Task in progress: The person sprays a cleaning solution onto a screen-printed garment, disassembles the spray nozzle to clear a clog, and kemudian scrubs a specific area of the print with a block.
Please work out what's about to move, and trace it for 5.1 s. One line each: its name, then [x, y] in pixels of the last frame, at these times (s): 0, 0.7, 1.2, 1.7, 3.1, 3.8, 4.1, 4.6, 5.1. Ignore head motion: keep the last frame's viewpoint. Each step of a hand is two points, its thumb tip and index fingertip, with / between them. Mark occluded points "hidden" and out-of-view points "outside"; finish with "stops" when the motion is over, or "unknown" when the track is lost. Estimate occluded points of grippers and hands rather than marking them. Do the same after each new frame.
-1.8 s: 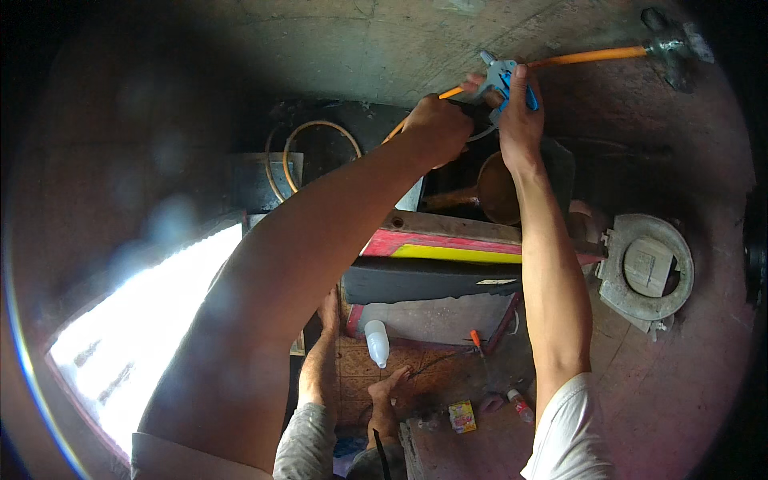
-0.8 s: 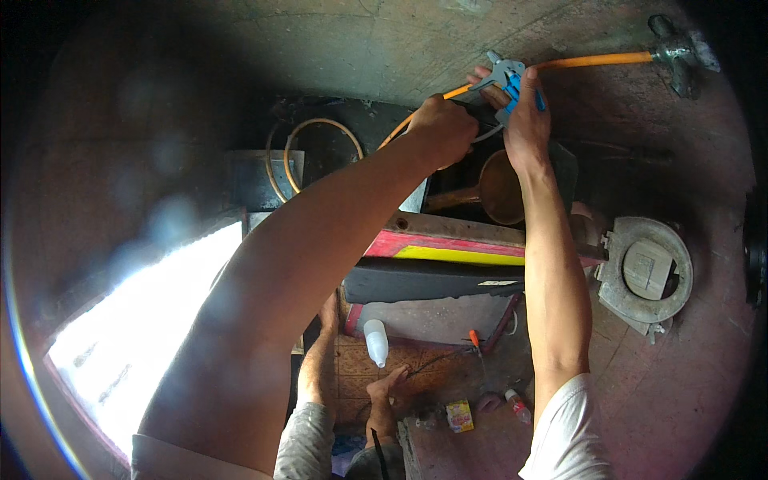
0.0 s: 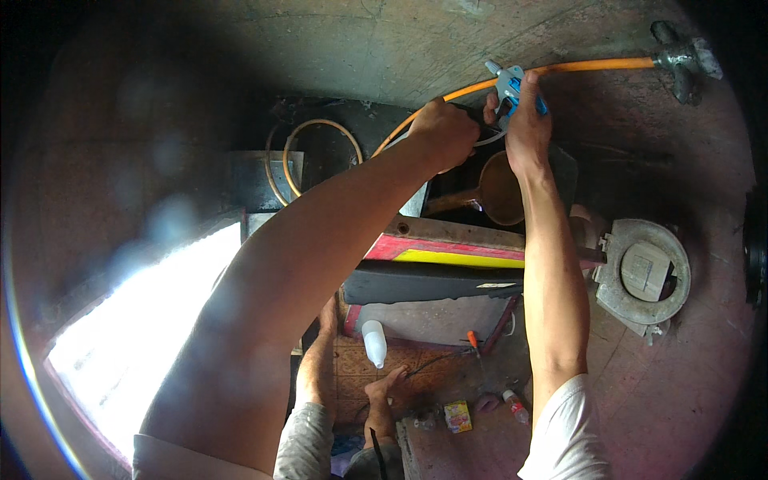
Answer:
blue and grey trigger spray head: [511, 88] [514, 88] [510, 87] [517, 88] outside outside outside outside outside
thin white dip tube: [488, 140] [490, 140] [487, 140] [488, 139] outside outside outside outside outside
left hand: [473, 157]/[453, 148] [474, 157]/[453, 148] [470, 156]/[453, 146] [466, 155]/[450, 148] outside outside outside outside unknown
right hand: [531, 75]/[496, 85] [531, 75]/[499, 83] [538, 73]/[500, 74] [539, 76]/[501, 85] outside outside outside outside outside

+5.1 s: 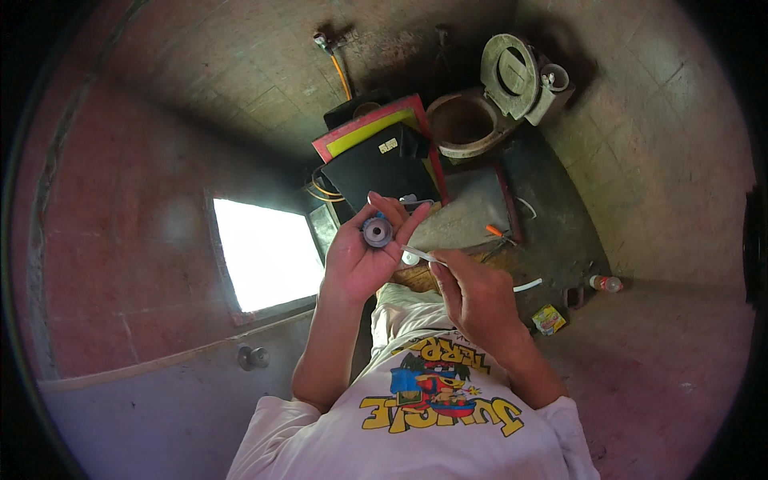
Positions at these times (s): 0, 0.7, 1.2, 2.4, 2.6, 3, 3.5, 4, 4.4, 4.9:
blue and grey trigger spray head: [378, 226] [370, 225] [357, 221] [308, 214] [329, 201] [329, 200] [299, 229] [319, 232] [349, 249] [344, 260]
thin white dip tube: [437, 260] [504, 287] [499, 286] [484, 268] [487, 269] [485, 266] [453, 267] [417, 281] [378, 297] [380, 309]
left hand: [371, 204]/[377, 198] [351, 201]/[380, 198] [345, 205]/[364, 181] [298, 212]/[301, 167] [336, 191]/[345, 169] [319, 182]/[343, 159] [311, 208]/[317, 190] [308, 223]/[324, 184] [326, 244]/[352, 194] [337, 257]/[361, 201]
right hand: [437, 268]/[436, 256] [410, 274]/[412, 259] [415, 284]/[406, 252] [392, 281]/[395, 268] [394, 270]/[404, 266] [390, 271]/[393, 261] [371, 277]/[371, 266] [376, 266]/[381, 239] [389, 244]/[389, 215] [384, 269]/[386, 245]

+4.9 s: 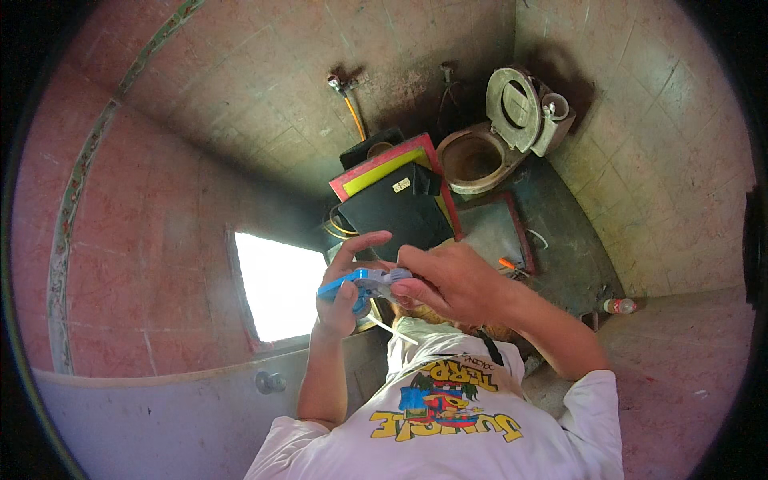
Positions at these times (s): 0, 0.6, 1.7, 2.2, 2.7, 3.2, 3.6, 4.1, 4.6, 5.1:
blue and grey trigger spray head: [360, 286] [334, 255] [288, 136] [343, 139] [349, 144] [344, 139] stops
thin white dip tube: [391, 330] [394, 300] [316, 172] [348, 166] stops
left hand: [354, 281]/[376, 235] [334, 249]/[344, 229] [300, 125]/[300, 132] [353, 134]/[350, 136] [359, 141]/[354, 141] [355, 135]/[353, 138] stops
right hand: [395, 293]/[397, 273] [430, 285]/[442, 269] [462, 284]/[469, 287] [461, 348]/[464, 362] [456, 334]/[444, 349] [451, 330]/[439, 345] [450, 327]/[438, 343] [454, 335]/[441, 348] [453, 334]/[439, 346] [453, 341]/[441, 354]

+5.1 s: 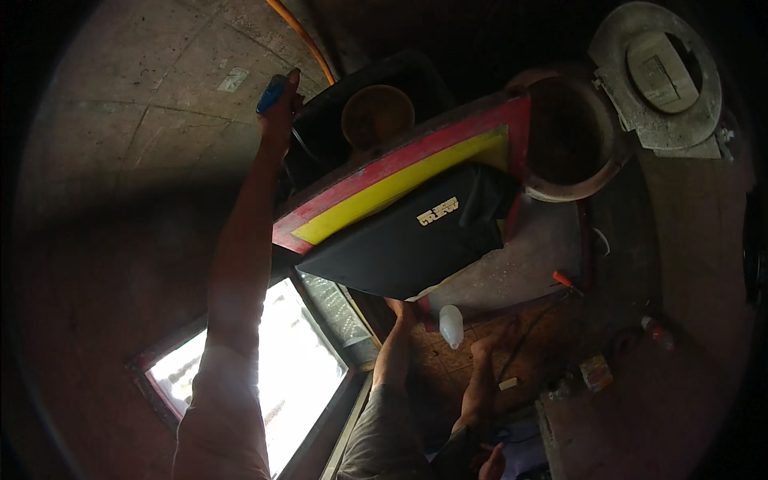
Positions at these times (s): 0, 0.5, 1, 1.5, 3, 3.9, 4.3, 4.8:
blue and grey trigger spray head: [272, 95] [282, 92] [280, 90] [286, 92] [297, 87] [304, 93] stops
left hand: [297, 75]/[296, 87] [306, 78]/[306, 86] [288, 68]/[306, 76] [268, 76]/[305, 82] [277, 80]/[307, 82] [281, 81]/[315, 77] [279, 81]/[315, 76] [280, 84]/[312, 86]
right hand: [499, 444]/[480, 446] [499, 444]/[478, 446] [496, 444]/[480, 447] [500, 443]/[477, 451] [500, 426]/[485, 428] [313, 66]/[326, 86] [311, 70]/[317, 88] [306, 68]/[321, 84]

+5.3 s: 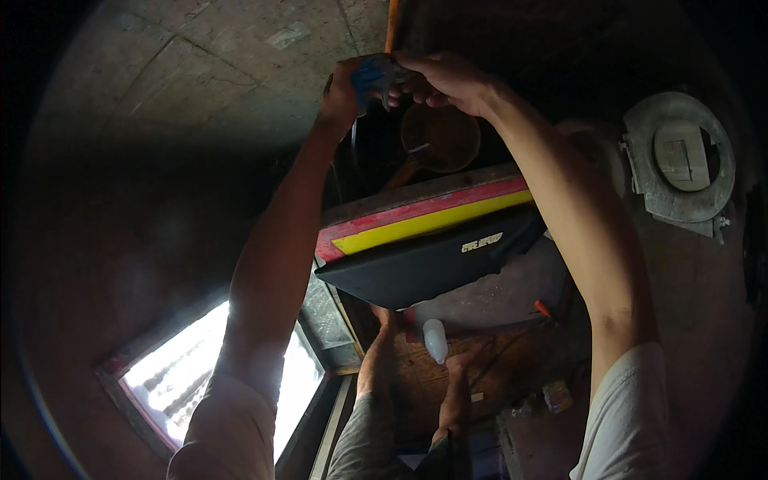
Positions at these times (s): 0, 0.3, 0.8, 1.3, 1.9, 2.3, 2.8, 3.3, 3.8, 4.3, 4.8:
right hand: [391, 53]/[396, 80] [395, 60]/[396, 76] [430, 57]/[429, 59] [459, 73]/[455, 75] [427, 62]/[420, 83] [404, 58]/[403, 67] [495, 120]/[520, 93] [484, 119]/[508, 95] [428, 57]/[436, 60] [445, 63]/[472, 52] [407, 53]/[410, 76]

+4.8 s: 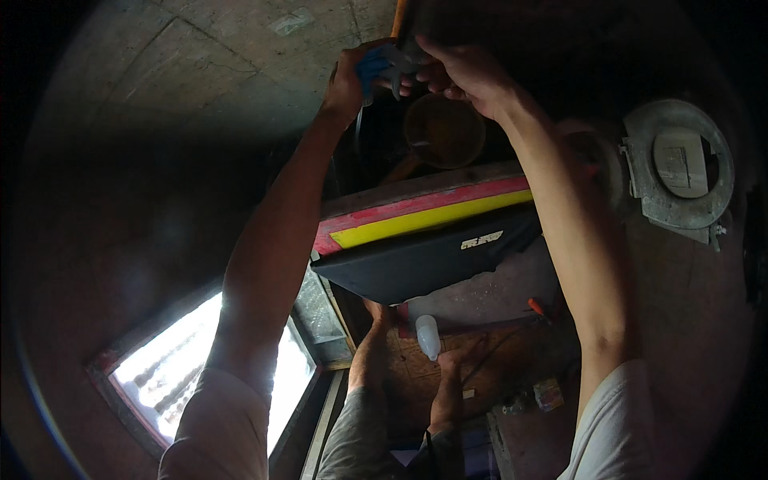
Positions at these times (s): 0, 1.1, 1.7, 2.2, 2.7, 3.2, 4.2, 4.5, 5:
blue and grey trigger spray head: [382, 67] [346, 35] [178, 339] [287, 450] [372, 409] [399, 381] [428, 338] [438, 338] [436, 336]
thin white dip tube: [359, 132] [351, 126] [412, 332] [407, 428] [421, 411] [426, 384] hidden hidden hidden
left hand: [357, 44]/[390, 45] [310, 20]/[348, 24] [143, 377]/[175, 303] [283, 447]/[285, 436] [360, 422]/[374, 391] [387, 388]/[402, 370] [443, 346]/[416, 333] [438, 355]/[420, 345] [439, 338]/[427, 325]
right hand: [414, 44]/[415, 68] [574, 317]/[574, 299] [542, 424]/[545, 405] [514, 436]/[519, 420] [482, 399]/[489, 386] [480, 363]/[487, 351] [434, 347]/[439, 339] stops

